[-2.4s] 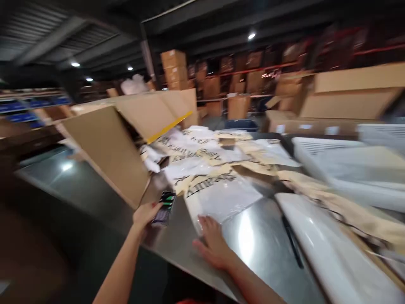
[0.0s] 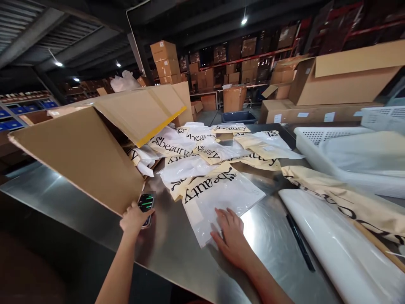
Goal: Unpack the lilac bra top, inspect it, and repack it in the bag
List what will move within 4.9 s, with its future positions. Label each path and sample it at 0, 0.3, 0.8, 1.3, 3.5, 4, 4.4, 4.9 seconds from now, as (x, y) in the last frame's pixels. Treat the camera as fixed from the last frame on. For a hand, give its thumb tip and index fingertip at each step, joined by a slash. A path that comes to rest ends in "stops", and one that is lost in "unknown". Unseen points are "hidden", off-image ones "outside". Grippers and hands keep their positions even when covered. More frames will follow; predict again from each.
cream and white plastic bag: (218, 198) (217, 201) (214, 187) (212, 226) hidden (232, 227) (232, 239) (229, 239)
left hand: (152, 209)/(135, 206) (180, 220)/(174, 214) (171, 221)/(173, 216) (169, 231)/(160, 222) (139, 250)/(137, 262) (244, 260)/(237, 265) (254, 265)/(238, 256) (264, 254)/(248, 257)
right hand: (215, 231)/(214, 211) (232, 221)/(217, 216) (242, 166)/(233, 169) (240, 240)/(238, 237) unknown

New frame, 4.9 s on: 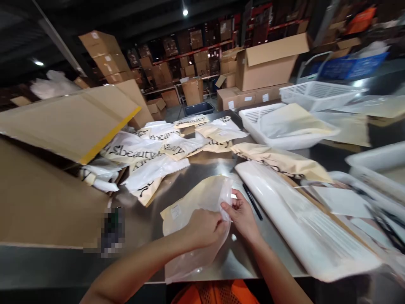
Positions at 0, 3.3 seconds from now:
cream and white plastic bag: (195, 221) (204, 203)
left hand: (223, 221)/(214, 229) (206, 268)/(206, 253)
right hand: (220, 201)/(221, 192) (198, 209)/(199, 202)

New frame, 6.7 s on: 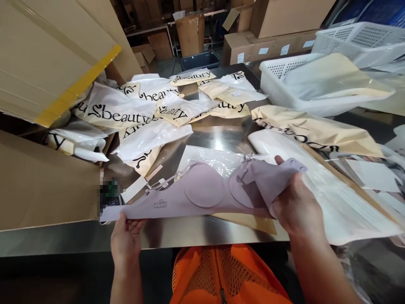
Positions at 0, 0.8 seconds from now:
right hand: (295, 172)/(277, 160) (326, 188)/(313, 166)

